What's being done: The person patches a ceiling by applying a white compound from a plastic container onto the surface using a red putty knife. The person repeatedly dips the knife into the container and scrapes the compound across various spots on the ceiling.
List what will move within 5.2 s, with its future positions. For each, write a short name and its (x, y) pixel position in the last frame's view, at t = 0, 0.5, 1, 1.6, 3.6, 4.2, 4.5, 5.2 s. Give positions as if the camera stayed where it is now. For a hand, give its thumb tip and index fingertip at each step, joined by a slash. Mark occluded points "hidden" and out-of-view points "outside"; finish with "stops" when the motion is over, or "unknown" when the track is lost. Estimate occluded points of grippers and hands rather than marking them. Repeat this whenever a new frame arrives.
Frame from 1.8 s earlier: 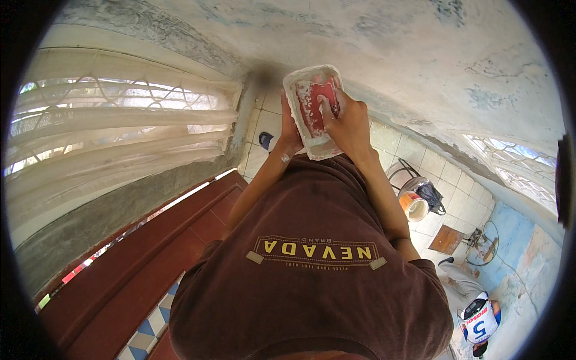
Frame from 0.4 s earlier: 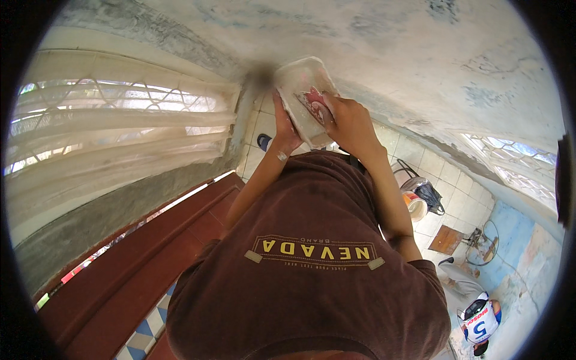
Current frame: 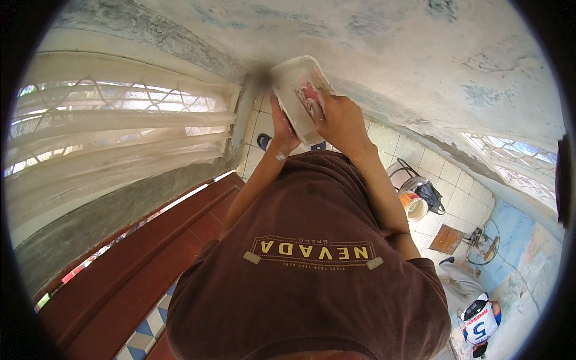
white plastic container: (301, 99) (295, 96) (293, 93) (259, 95) (222, 78) stops
red putty knife: (311, 101) (326, 94) (337, 92) (341, 82) (336, 12) (303, 46) (330, 25) (311, 32)
left hand: (274, 91)/(302, 79) (267, 93)/(298, 80) (263, 93)/(293, 79) (227, 96)/(251, 82) (195, 77)/(219, 67) (190, 77)/(215, 67) unknown
right hand: (317, 101)/(323, 97) (329, 92)/(335, 91) (346, 86)/(346, 91) (358, 88)/(349, 84) (355, 15)/(346, 10) (311, 42)/(306, 40) (342, 27)/(335, 20) (325, 32)/(314, 26)

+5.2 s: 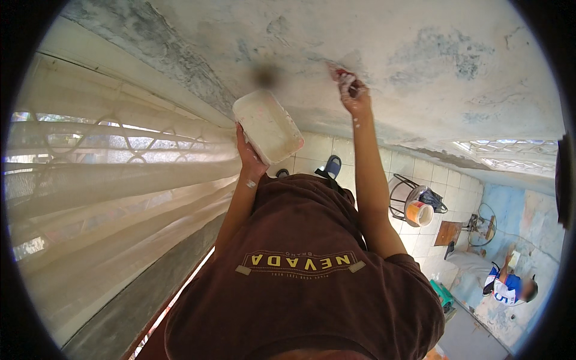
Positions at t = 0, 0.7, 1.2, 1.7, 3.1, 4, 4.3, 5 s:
white plastic container: (268, 127) (267, 126) (263, 133) (258, 139) (265, 135) (277, 131) (276, 129) (285, 123)
red putty knife: (342, 76) (326, 83) (388, 104) (355, 69) (354, 70) (378, 62) (388, 97) (384, 101)
right hand: (354, 77)/(345, 72) (334, 81)/(329, 78) (396, 110)/(386, 99) (366, 75)/(361, 69) (366, 74)/(358, 69) (391, 71)/(381, 62) (395, 95)/(382, 84) (402, 111)/(397, 101)

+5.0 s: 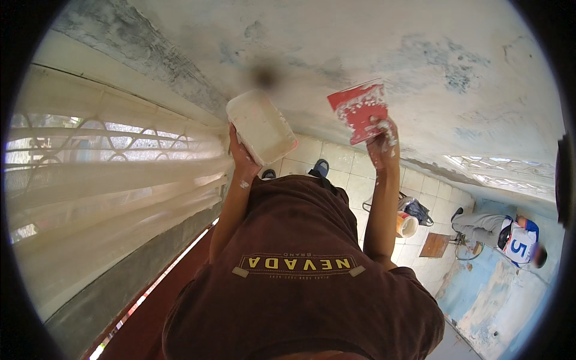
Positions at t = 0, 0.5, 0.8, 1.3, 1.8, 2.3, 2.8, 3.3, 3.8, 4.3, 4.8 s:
white plastic container: (261, 127) (252, 129) (246, 130) (250, 130) (257, 124) (258, 122) (247, 127) (247, 129) (254, 141) (254, 147) (258, 153)
red putty knife: (361, 110) (337, 116) (325, 100) (375, 90) (370, 74) (331, 73) (305, 94) (387, 85) (265, 147) (264, 157) (273, 154)
left hand: (231, 124)/(252, 112) (223, 128)/(244, 116) (219, 131)/(239, 119) (222, 131)/(242, 119) (227, 118)/(251, 110) (227, 116)/(251, 109) (215, 122)/(241, 113) (216, 123)/(242, 113) (224, 134)/(248, 120) (222, 141)/(247, 126) (226, 141)/(257, 133)
right hand: (379, 121)/(375, 110) (352, 124)/(344, 112) (336, 106)/(335, 101) (379, 103)/(378, 96) (381, 87)/(381, 80) (348, 84)/(346, 79) (315, 100)/(312, 97) (390, 103)/(390, 100) (269, 152)/(275, 149) (269, 157)/(276, 154) (286, 163)/(287, 155)

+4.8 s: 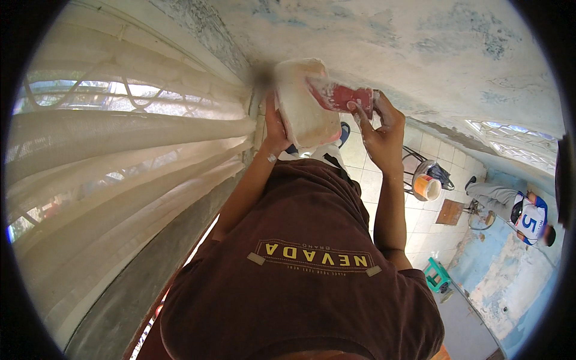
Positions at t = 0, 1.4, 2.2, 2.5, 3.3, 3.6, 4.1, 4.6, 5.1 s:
white plastic container: (305, 103) (319, 112) (310, 104) (306, 98) (281, 90) (291, 88) (296, 97) (309, 104) (323, 97)
red putty knife: (340, 97) (328, 132) (323, 124) (356, 93) (404, 95) (388, 88) (363, 67) (457, 65) (419, 39)
left hand: (269, 91)/(301, 84) (289, 89)/(324, 92) (278, 88)/(312, 87) (272, 84)/(300, 77) (249, 88)/(269, 76) (260, 88)/(279, 74) (269, 103)/(284, 86) (284, 109)/(298, 91) (297, 97)/(314, 82)
right hand: (355, 107)/(356, 99) (336, 134)/(328, 124) (346, 124)/(337, 118) (367, 105)/(371, 94) (397, 87)/(392, 87) (397, 82)/(389, 79) (376, 67)/(373, 68) (464, 73)/(456, 62) (432, 46)/(423, 38)

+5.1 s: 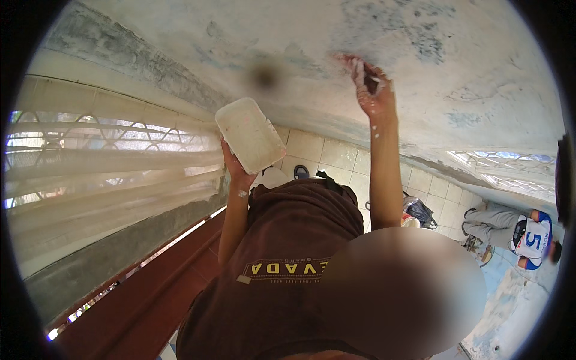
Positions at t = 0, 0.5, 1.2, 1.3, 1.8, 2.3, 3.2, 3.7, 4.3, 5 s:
white plastic container: (249, 136) (248, 142) (254, 136) (250, 141) (248, 147) (246, 148) (248, 144) (248, 143) (249, 142) (229, 132)
red putty knife: (355, 65) (339, 101) (345, 99) (346, 72) (332, 104) (335, 88) (354, 83) (339, 80) (326, 80) (342, 107)
left hand: (222, 137)/(243, 122) (221, 145)/(240, 128) (224, 143)/(244, 127) (223, 144)/(242, 129) (221, 153)/(239, 135) (220, 152)/(238, 134) (221, 150)/(239, 133) (221, 147)/(241, 130) (221, 145)/(241, 129) (204, 132)/(222, 120)
right hand: (371, 70)/(360, 63) (346, 95)/(341, 92) (347, 91)/(342, 89) (355, 73)/(347, 69) (346, 96)/(334, 99) (354, 101)/(345, 93) (361, 92)/(361, 89) (349, 93)/(349, 88) (335, 91)/(336, 87) (346, 107)/(341, 105)

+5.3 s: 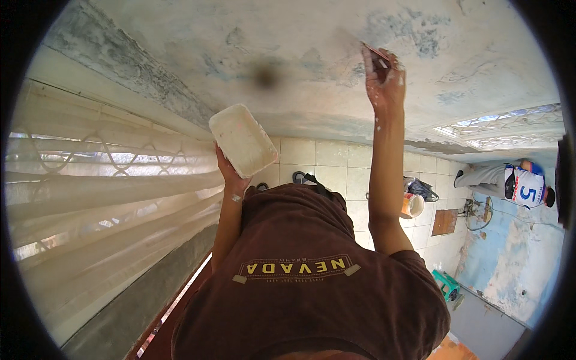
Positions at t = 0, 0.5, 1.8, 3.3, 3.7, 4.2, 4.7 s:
white plastic container: (243, 140) (231, 146) (238, 140) (269, 143) (271, 149) (264, 146) (250, 146)
red putty knife: (375, 54) (333, 113) (330, 109) (329, 104) (394, 80) (351, 98) (331, 102)
left hand: (217, 143)/(236, 128) (206, 146)/(224, 133) (213, 145)/(229, 130) (245, 149)/(258, 132) (246, 156)/(261, 137) (239, 153)/(253, 136) (225, 149)/(240, 135)
right hand: (392, 55)/(378, 53) (337, 112)/(334, 110) (338, 106)/(331, 105) (336, 101)/(329, 97) (406, 89)/(396, 80) (343, 99)/(339, 100) (329, 102)/(322, 105)

